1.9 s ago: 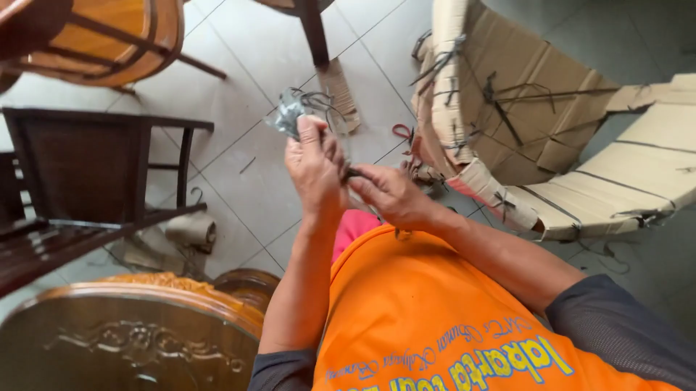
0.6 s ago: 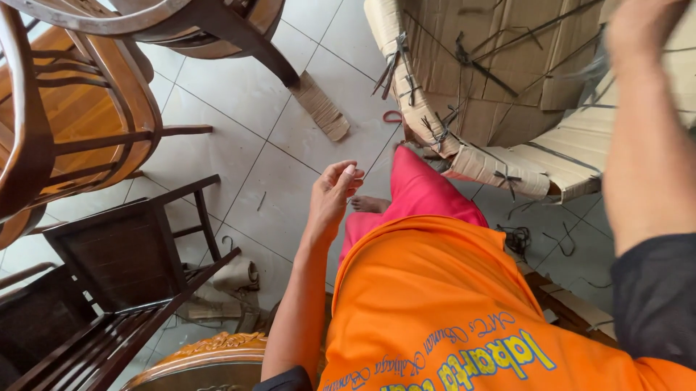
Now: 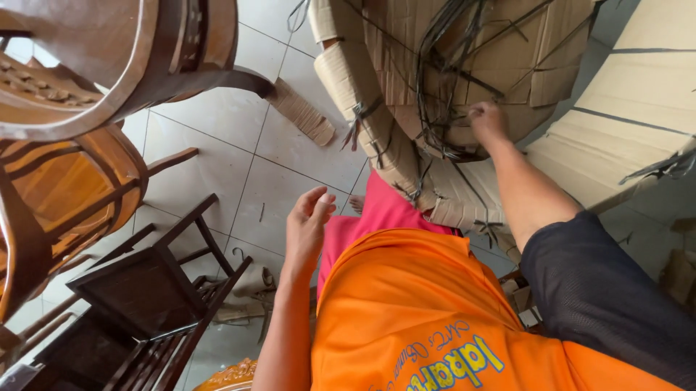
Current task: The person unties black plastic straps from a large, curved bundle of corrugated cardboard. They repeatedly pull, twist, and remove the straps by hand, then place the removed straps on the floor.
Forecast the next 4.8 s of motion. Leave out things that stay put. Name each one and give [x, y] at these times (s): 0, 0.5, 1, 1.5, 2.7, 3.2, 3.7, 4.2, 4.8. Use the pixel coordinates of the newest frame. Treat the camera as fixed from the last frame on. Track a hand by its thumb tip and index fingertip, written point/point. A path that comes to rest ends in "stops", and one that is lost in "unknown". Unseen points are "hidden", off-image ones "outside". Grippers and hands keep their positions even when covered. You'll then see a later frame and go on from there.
bundle of black plastic straps: [440, 60] [441, 16] stops
single black plastic strap: hidden hidden [457, 63] [460, 87] [458, 28] [343, 109] [323, 91] [330, 102] [353, 111]
left hand: [327, 193]/[323, 187] [373, 122]/[346, 109] [373, 122]/[354, 117] [358, 127]/[333, 116] [323, 103]/[323, 91] [315, 118]/[326, 122] [279, 126]/[288, 130] [289, 115]/[298, 120] [284, 95]/[293, 99]
right hand: [472, 111]/[471, 108] [440, 75]/[448, 75] [479, 48]/[472, 49] [469, 79]/[465, 75] [493, 18]/[474, 3] [377, 102]/[372, 69] [408, 74]/[413, 60] [354, 34]/[361, 30] [364, 64]/[369, 74]

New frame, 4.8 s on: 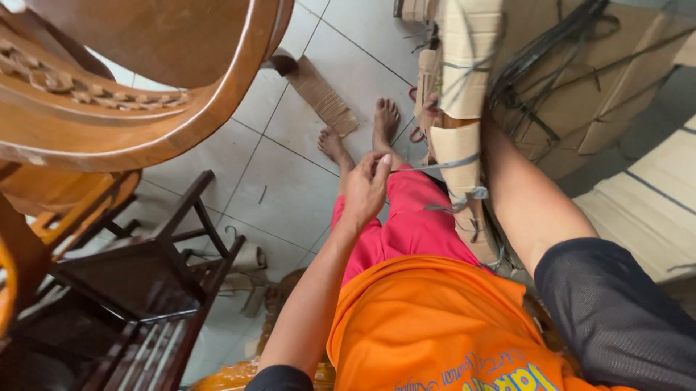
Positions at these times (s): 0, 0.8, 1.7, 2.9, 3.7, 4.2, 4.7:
single black plastic strap: [440, 165] [459, 173] [465, 174] [482, 168] [473, 142] [462, 157] [470, 171]
left hand: [387, 157]/[388, 155] [429, 121]/[440, 134] [459, 170]/[450, 189] [489, 184]/[477, 186] [477, 146]/[467, 156] [460, 137]/[453, 132] [485, 186]/[467, 173]
right hand: [447, 101]/[445, 107] [469, 104]/[465, 103] [474, 170]/[469, 170] [501, 173]/[492, 157] [495, 157]/[498, 138] [482, 174]/[471, 170] [480, 165]/[473, 168]

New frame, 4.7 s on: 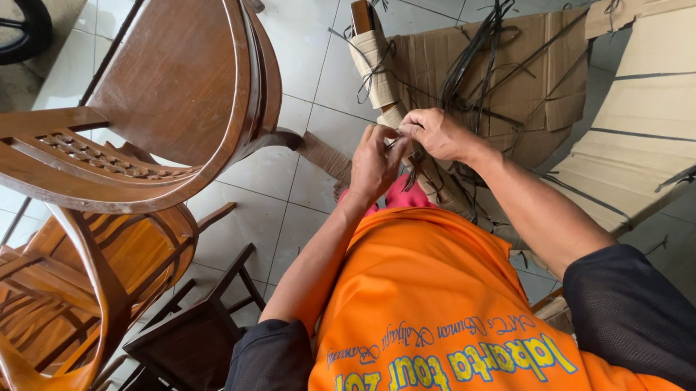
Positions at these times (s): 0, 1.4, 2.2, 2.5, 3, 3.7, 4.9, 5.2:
single black plastic strap: hidden hidden hidden [448, 90] [494, 61] [494, 178] [442, 201] [439, 216]
left hand: [405, 141]/[394, 139] [314, 162]/[322, 169] [333, 169]/[338, 186] [334, 214]/[342, 232] [353, 194]/[359, 211] [461, 259]/[457, 214] [430, 227]/[432, 235] [420, 218]/[426, 223]
right hand: [402, 132]/[402, 138] [484, 132]/[480, 133] [458, 129]/[453, 127] [440, 91]/[444, 88] [489, 70]/[488, 70] [494, 202]/[483, 181] [453, 151]/[462, 137] [437, 162]/[437, 155]

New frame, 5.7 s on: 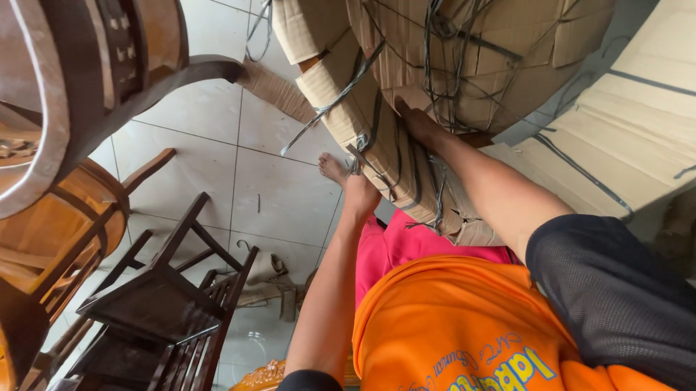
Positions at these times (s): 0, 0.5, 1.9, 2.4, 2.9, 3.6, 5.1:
single black plastic strap: [396, 174] [397, 164] [415, 175] [434, 188] [403, 168] [414, 190] [405, 182]
left hand: [377, 171]/[381, 174] [380, 171]/[383, 180] [428, 208]/[440, 190] [436, 216]/[445, 209] [414, 186]/[413, 188] [427, 230]/[422, 219] [410, 188]/[402, 188]
right hand: [387, 92]/[397, 117] [396, 90]/[398, 113] [445, 217]/[444, 216] [433, 231]/[422, 202] [433, 216]/[430, 199] [431, 198]/[427, 198] [443, 209]/[418, 204]

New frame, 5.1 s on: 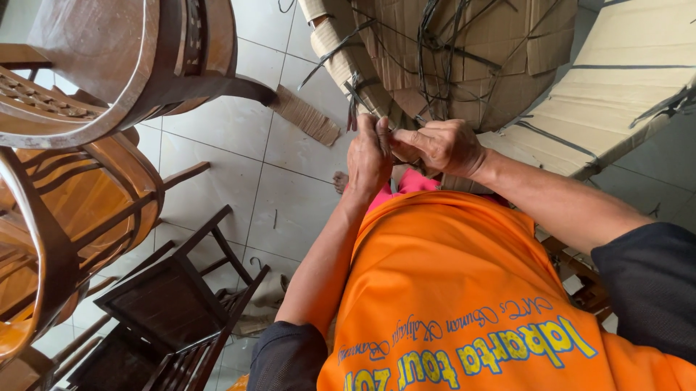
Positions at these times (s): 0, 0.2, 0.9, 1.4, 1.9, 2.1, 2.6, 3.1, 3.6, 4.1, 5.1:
cardboard-wrapped wooden armchair: [489, 96] [489, 96] [489, 96] [489, 96] [489, 96] [489, 96] [489, 96] [489, 89] [493, 82] [512, 62] [522, 61]
single black plastic strap: [388, 139] [388, 140] [399, 153] [400, 153] [394, 150] [395, 148] [394, 139] stops
left hand: [384, 120]/[380, 129] [383, 118]/[381, 129] [401, 155]/[396, 153] [401, 160]/[399, 164] [380, 164]/[378, 173] [375, 163]/[373, 173] [349, 196]/[333, 193] [354, 239]/[346, 235] [442, 142]/[399, 155] [430, 146]/[396, 165] [427, 151]/[394, 166]
right hand: [412, 139]/[390, 133] [408, 143]/[389, 141] [405, 153]/[399, 158] [402, 152]/[398, 156] [408, 129]/[408, 129] [414, 125]/[416, 127] [454, 118]/[449, 103] [491, 150]/[486, 147] [497, 151]/[493, 155] [478, 72]/[473, 74] outside

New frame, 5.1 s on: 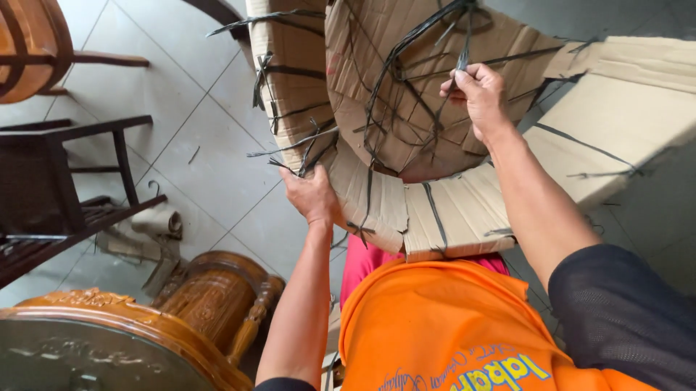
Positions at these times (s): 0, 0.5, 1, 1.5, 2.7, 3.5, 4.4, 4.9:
single black plastic strap: [464, 54] [379, 158] [324, 243] [335, 222] [352, 229] [374, 200] [331, 216] [300, 203]
left hand: [315, 169]/[284, 166] [321, 203]/[308, 186] [289, 243]/[306, 239] [299, 237]/[313, 235] [324, 246]/[327, 250] [351, 181]/[355, 179] [306, 215]/[307, 215] [314, 219]/[314, 215]
right hand: [457, 72]/[453, 77] [402, 191]/[389, 180] [375, 232]/[375, 232] [387, 183]/[387, 186] [350, 167]/[350, 164] [346, 163]/[346, 158] [346, 191]/[337, 179] [329, 224]/[321, 220]

